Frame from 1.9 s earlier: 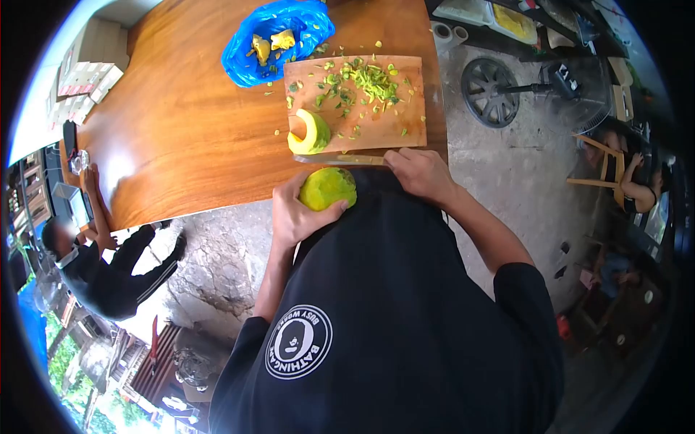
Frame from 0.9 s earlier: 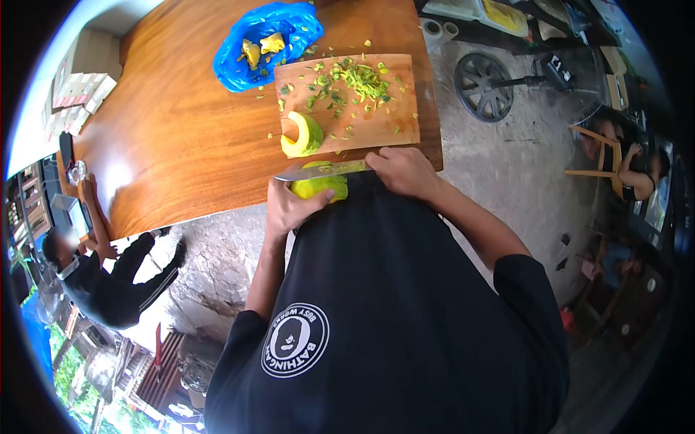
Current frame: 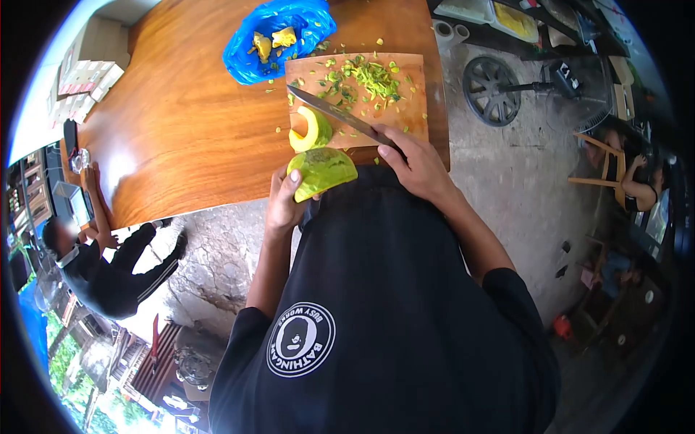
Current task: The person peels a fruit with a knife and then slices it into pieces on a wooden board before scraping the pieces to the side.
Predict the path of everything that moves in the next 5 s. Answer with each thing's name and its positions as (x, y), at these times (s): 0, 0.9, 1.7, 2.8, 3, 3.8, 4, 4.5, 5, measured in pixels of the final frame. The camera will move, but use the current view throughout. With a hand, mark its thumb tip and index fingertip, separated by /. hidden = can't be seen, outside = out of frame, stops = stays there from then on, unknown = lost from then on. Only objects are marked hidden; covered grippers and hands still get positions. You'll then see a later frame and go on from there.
large kitchen knife with black handle: (347, 118) (366, 89) (353, 99) (340, 91) (338, 99) (338, 111) (338, 113) (331, 121) (331, 118)
green squash wedge with dark skin patch: (321, 171) (330, 163) (325, 142) (321, 133) (324, 132) (329, 139) stops
left hand: (299, 175)/(320, 164) (332, 177)/(346, 149) (288, 139)/(326, 117) (297, 158)/(329, 103) (304, 157)/(332, 110) (367, 167)/(337, 125) (365, 165)/(336, 124) (363, 166)/(340, 132) (366, 168)/(348, 132)
right hand: (384, 146)/(380, 125) (396, 143)/(391, 125) (382, 134)/(377, 139) (357, 136)/(378, 134) (335, 159)/(377, 132) (337, 166)/(376, 139) (337, 166)/(376, 140) (343, 169)/(368, 148) (332, 168)/(367, 147)

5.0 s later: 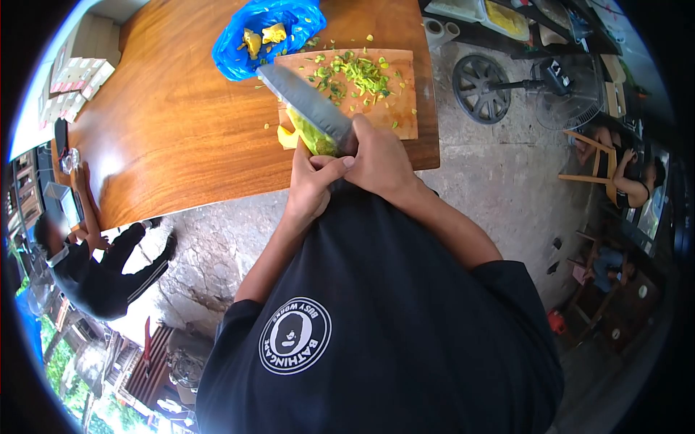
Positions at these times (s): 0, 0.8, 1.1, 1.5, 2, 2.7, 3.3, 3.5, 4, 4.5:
large kitchen knife with black handle: (319, 111) (324, 106) (317, 113) (324, 98) (328, 93) (329, 90) (319, 103) (337, 86) (343, 76) (340, 79)
green squash wedge with dark skin patch: (313, 133) (318, 132) (318, 136) (322, 126) (325, 126) (325, 123) (323, 124) (327, 119) (331, 112) (333, 112)
left hand: (355, 160)/(336, 125) (353, 163)/(333, 122) (348, 160)/(330, 125) (346, 159)/(335, 116) (353, 162)/(332, 110) (359, 156)/(333, 111) (356, 156)/(338, 124) (356, 150)/(339, 122) (373, 156)/(344, 113) (378, 155)/(348, 114)
right hand: (320, 161)/(355, 140) (329, 157)/(363, 134) (327, 159)/(356, 139) (317, 159)/(361, 134) (320, 150)/(365, 125) (321, 143)/(361, 121) (319, 147)/(356, 132) (322, 137)/(362, 122) (323, 128)/(369, 112) (322, 126)/(367, 115)

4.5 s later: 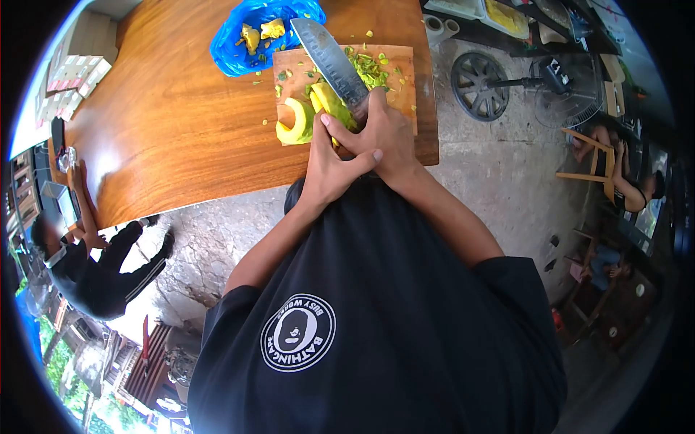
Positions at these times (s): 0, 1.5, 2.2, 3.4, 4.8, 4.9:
large kitchen knife with black handle: (341, 75) (343, 77) (326, 93) (348, 90) (323, 105) (307, 127)
green squash wedge with dark skin patch: (333, 107) (324, 108) (330, 118) (338, 135) (320, 147) (314, 149)
left hand: (380, 152)/(348, 110) (313, 126)/(320, 97) (364, 138)/(334, 115) (318, 125)/(332, 122) (328, 180)/(331, 142) (329, 174)/(332, 140)
right hand: (322, 122)/(367, 111) (326, 129)/(364, 108) (322, 136)/(362, 121) (372, 112)/(379, 116) (357, 116)/(367, 128) (345, 135)/(350, 142)

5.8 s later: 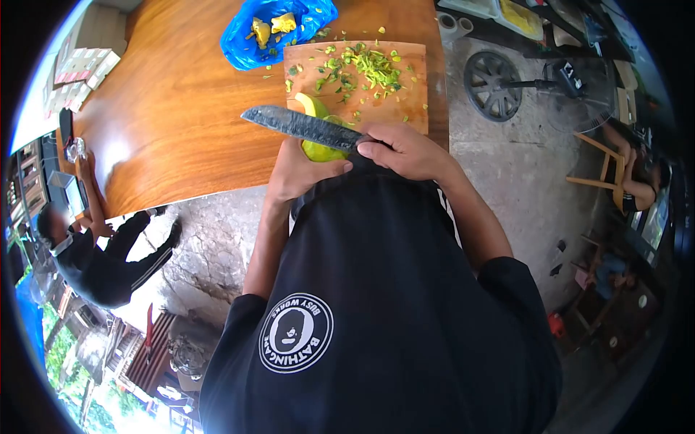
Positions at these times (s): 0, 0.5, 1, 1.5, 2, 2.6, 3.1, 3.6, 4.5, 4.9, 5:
large kitchen knife with black handle: (319, 131) (339, 107) (310, 158) (311, 172) (313, 171) (359, 118) (306, 186) (307, 186) (318, 170) (363, 114) (358, 114)
green squash wedge with dark skin patch: (326, 143) (327, 140) (331, 141) (333, 151) (331, 153) (316, 167) (313, 157) (316, 156) (306, 173) (307, 169) (310, 169)
left hand: (349, 166)/(344, 134) (348, 162)/(345, 135) (344, 166)/(344, 148) (349, 171)/(348, 152) (339, 170)/(338, 149) (328, 185)/(323, 153) (324, 193)/(312, 143) (329, 187)/(320, 148) (310, 181)/(316, 168) (313, 186)/(318, 153) (314, 185)/(318, 152)
right hand: (361, 147)/(364, 149) (366, 132)/(359, 118) (353, 173)/(346, 148) (353, 187)/(348, 160) (350, 184)/(347, 163) (387, 142)/(389, 134) (352, 196)/(347, 171) (350, 199)/(348, 171) (353, 181)/(355, 165) (392, 145)/(396, 137) (389, 144)/(391, 134)

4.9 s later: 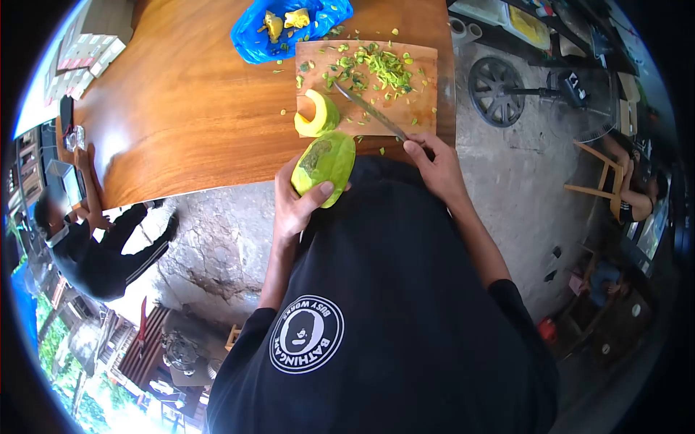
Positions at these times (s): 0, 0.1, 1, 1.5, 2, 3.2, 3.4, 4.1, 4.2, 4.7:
large kitchen knife with black handle: (378, 115) (374, 115) (325, 167) (376, 130) (320, 175) (346, 128) (329, 159) (327, 176) (329, 175) (380, 120)
green squash wedge with dark skin patch: (324, 167) (326, 167) (340, 147) (330, 164) (340, 153) (330, 158) (334, 141) (338, 152) (338, 153) (316, 162)
left hand: (330, 185)/(334, 151) (331, 184)/(334, 150) (358, 179)/(347, 148) (353, 187)/(335, 161) (355, 186)/(343, 161) (346, 180)/(343, 146) (355, 176)/(345, 141) (355, 175)/(344, 146) (354, 180)/(345, 150) (324, 173)/(320, 153)
right hand: (405, 147)/(408, 140) (404, 147)/(405, 137) (370, 185)/(374, 161) (402, 149)/(406, 142) (368, 190)/(370, 166) (386, 150)/(387, 136) (377, 174)/(379, 149) (368, 189)/(370, 164) (371, 188)/(373, 165) (407, 139)/(411, 133)

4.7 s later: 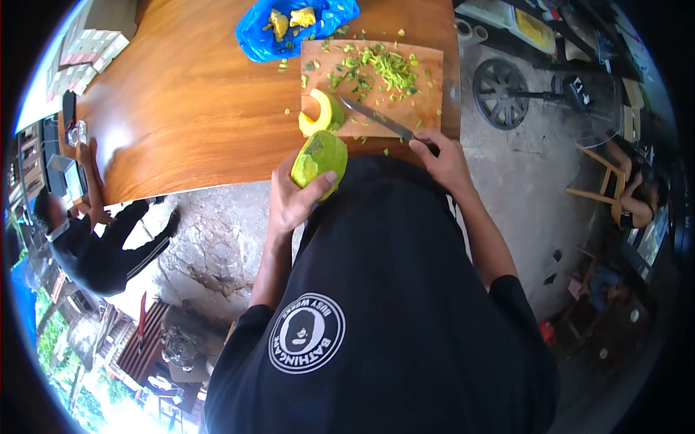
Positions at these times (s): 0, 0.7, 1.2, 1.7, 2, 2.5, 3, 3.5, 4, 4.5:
large kitchen knife with black handle: (386, 122) (325, 181) (387, 110) (331, 185) (361, 138) (330, 194) (361, 134) (335, 201) (349, 161) (354, 164)
green squash wedge with dark skin patch: (320, 164) (335, 162) (334, 166) (339, 162) (341, 191) (335, 178) (327, 178) (325, 172) (318, 175) (306, 172)
left hand: (329, 175)/(324, 155) (348, 191)/(345, 157) (345, 196)/(340, 152) (346, 205)/(346, 160) (339, 227)/(346, 186) (338, 218)/(339, 181) (326, 218)/(338, 167) (315, 192)/(323, 164) (318, 198)/(325, 158) (301, 198)/(317, 166)
right hand: (412, 142)/(416, 136) (372, 190)/(372, 166) (417, 141)/(419, 131) (377, 195)/(378, 170) (400, 157)/(404, 139) (382, 203)/(382, 178) (404, 160)/(405, 144) (385, 207)/(383, 181) (397, 173)/(399, 154) (392, 172)/(394, 156)

